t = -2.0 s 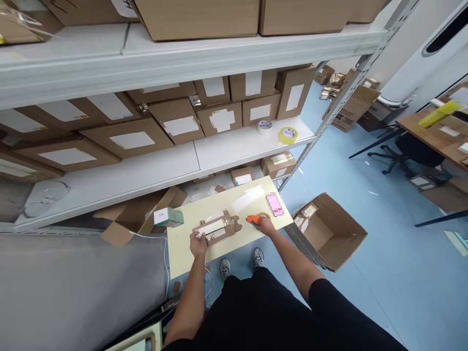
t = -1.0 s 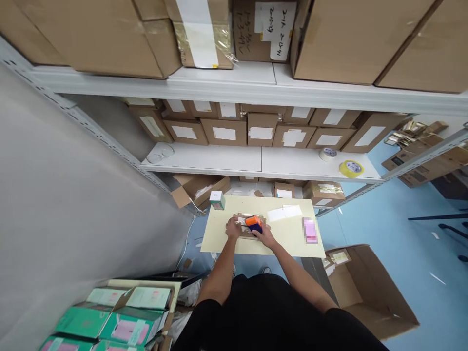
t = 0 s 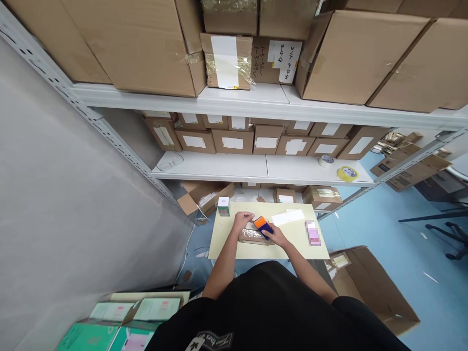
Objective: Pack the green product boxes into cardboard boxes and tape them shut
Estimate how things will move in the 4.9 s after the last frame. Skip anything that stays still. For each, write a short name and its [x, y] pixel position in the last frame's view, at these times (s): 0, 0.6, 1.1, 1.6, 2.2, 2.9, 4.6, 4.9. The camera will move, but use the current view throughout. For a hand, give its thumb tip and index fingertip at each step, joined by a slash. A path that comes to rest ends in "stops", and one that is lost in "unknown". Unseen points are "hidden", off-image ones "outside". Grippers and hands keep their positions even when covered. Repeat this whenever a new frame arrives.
small cardboard shipping box: [252, 234] [252, 234] [252, 234] [253, 231] [258, 230] [258, 229] [255, 231] [257, 222]
orange and blue tape dispenser: [263, 225] [268, 229] [263, 232] [264, 233] [271, 231] [277, 235] [297, 239] [297, 239]
left hand: [255, 215]/[254, 216] [234, 215]/[236, 215] [236, 222]/[238, 229] [241, 229]/[236, 230] [245, 227]/[245, 227] [244, 226]/[242, 225] unknown
right hand: [263, 230]/[263, 228] [268, 231]/[272, 233] [263, 233]/[267, 232] [262, 233]/[268, 232] [269, 232]/[278, 230] [278, 233]/[281, 232] [266, 232]/[269, 228] [267, 233]/[269, 224]

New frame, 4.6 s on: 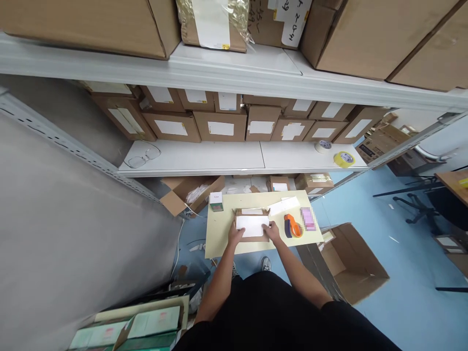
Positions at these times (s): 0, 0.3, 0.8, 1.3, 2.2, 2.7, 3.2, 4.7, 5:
small cardboard shipping box: [252, 225] [254, 217] [253, 220] [251, 223] [249, 222] [256, 233] [251, 292] outside outside
right hand: [265, 226]/[267, 221] [267, 227]/[268, 218] [270, 222]/[267, 216] [262, 232]/[258, 213] [260, 224]/[257, 209] [264, 223]/[258, 211] [247, 270]/[234, 261] outside outside

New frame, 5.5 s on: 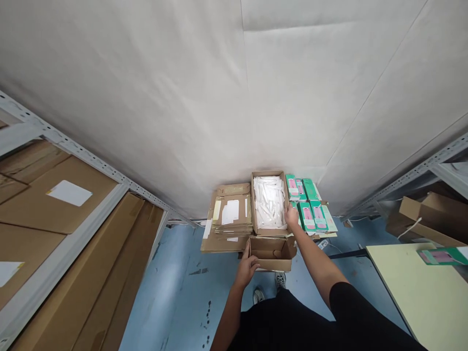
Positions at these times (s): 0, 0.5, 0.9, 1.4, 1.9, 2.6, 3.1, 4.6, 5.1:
small cardboard shipping box: [271, 253] [270, 253] [267, 251] [268, 253] [268, 250] [267, 249] [265, 252] outside outside
white packing pieces: hidden hidden hidden hidden hidden [266, 196] [271, 201] [462, 323] outside
left hand: [257, 265]/[259, 264] [257, 266]/[258, 266] [256, 264]/[258, 263] [255, 266]/[257, 264] [257, 263]/[258, 262] [255, 263]/[257, 261] [256, 262]/[257, 260] [461, 326]/[467, 332] [441, 294]/[452, 297]
right hand: [287, 207]/[289, 203] [287, 208]/[290, 202] [284, 209]/[290, 198] [287, 210]/[285, 205] [286, 210]/[289, 203] [262, 203]/[264, 193] [270, 201]/[269, 199] outside outside

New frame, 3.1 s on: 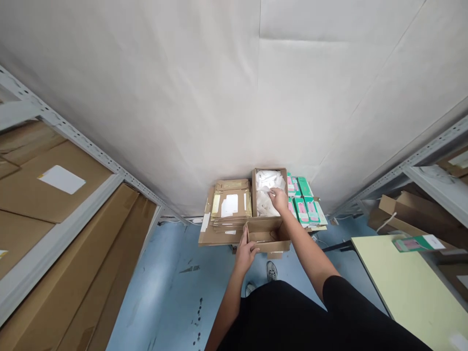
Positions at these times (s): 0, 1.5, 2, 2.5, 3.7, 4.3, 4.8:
small cardboard shipping box: [267, 237] outside [463, 287] [457, 282] [457, 282] [457, 282] [460, 286]
green product box: [417, 244] [417, 244] [417, 244] [411, 232] [427, 284] [422, 287] [420, 287]
white packing pieces: [271, 193] [426, 292] [441, 282] [446, 281] hidden hidden hidden
left hand: [257, 248]/[258, 246] [425, 293]/[429, 297] [410, 272]/[419, 274] unknown
right hand: [270, 193]/[269, 191] [460, 300]/[450, 295] [463, 287]/outside [421, 234]/[431, 232] outside [450, 309]/[464, 318] outside

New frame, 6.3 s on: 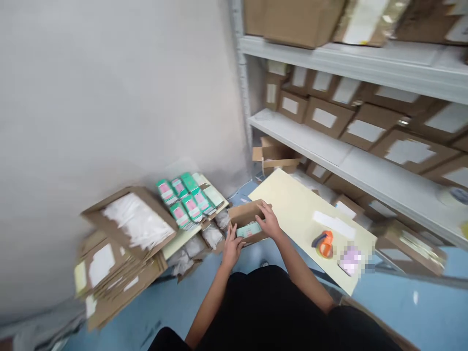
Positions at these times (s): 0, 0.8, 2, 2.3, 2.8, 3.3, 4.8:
small cardboard shipping box: [249, 223] [144, 286] [123, 291] [116, 292] [158, 269] [253, 227] [288, 199]
green product box: [249, 230] [142, 294] [116, 300] [110, 306] [152, 281] [253, 235] [287, 188]
white packing pieces: hidden hidden [115, 247] [113, 281] [163, 269] [258, 227] [293, 197]
left hand: [243, 241]/[244, 243] [157, 301]/[159, 303] [131, 310]/[135, 312] [128, 312]/[133, 314] [168, 285]/[171, 289] [245, 241]/[246, 246] [270, 206]/[281, 195]
right hand: [257, 216]/[256, 204] [153, 260]/[147, 248] [113, 247]/[116, 247] [119, 274]/[122, 273] [171, 266]/[163, 252] [270, 227]/[268, 214] [298, 220]/[310, 219]

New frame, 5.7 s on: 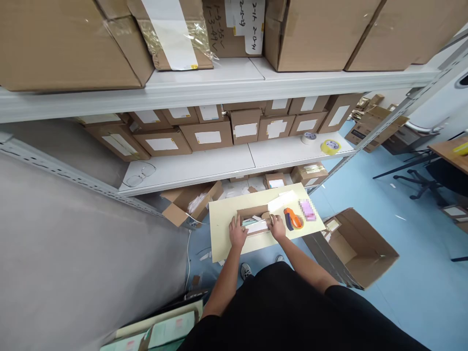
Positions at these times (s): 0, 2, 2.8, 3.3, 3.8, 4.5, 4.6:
orange and blue tape dispenser: [292, 219] [269, 209] [267, 220] [270, 221] [270, 218] [265, 221] [264, 221]
left hand: [247, 228]/[240, 214] [252, 230]/[246, 218] [254, 213]/[254, 211] [266, 212]/[265, 215] [252, 210]/[254, 212] [231, 223]/[232, 229] [235, 224]/[236, 228]
right hand: [270, 223]/[270, 216] [272, 217]/[271, 212] [269, 227]/[271, 224] [271, 229]/[272, 225] [272, 221]/[277, 220] [264, 223]/[270, 218] [263, 223]/[270, 218]

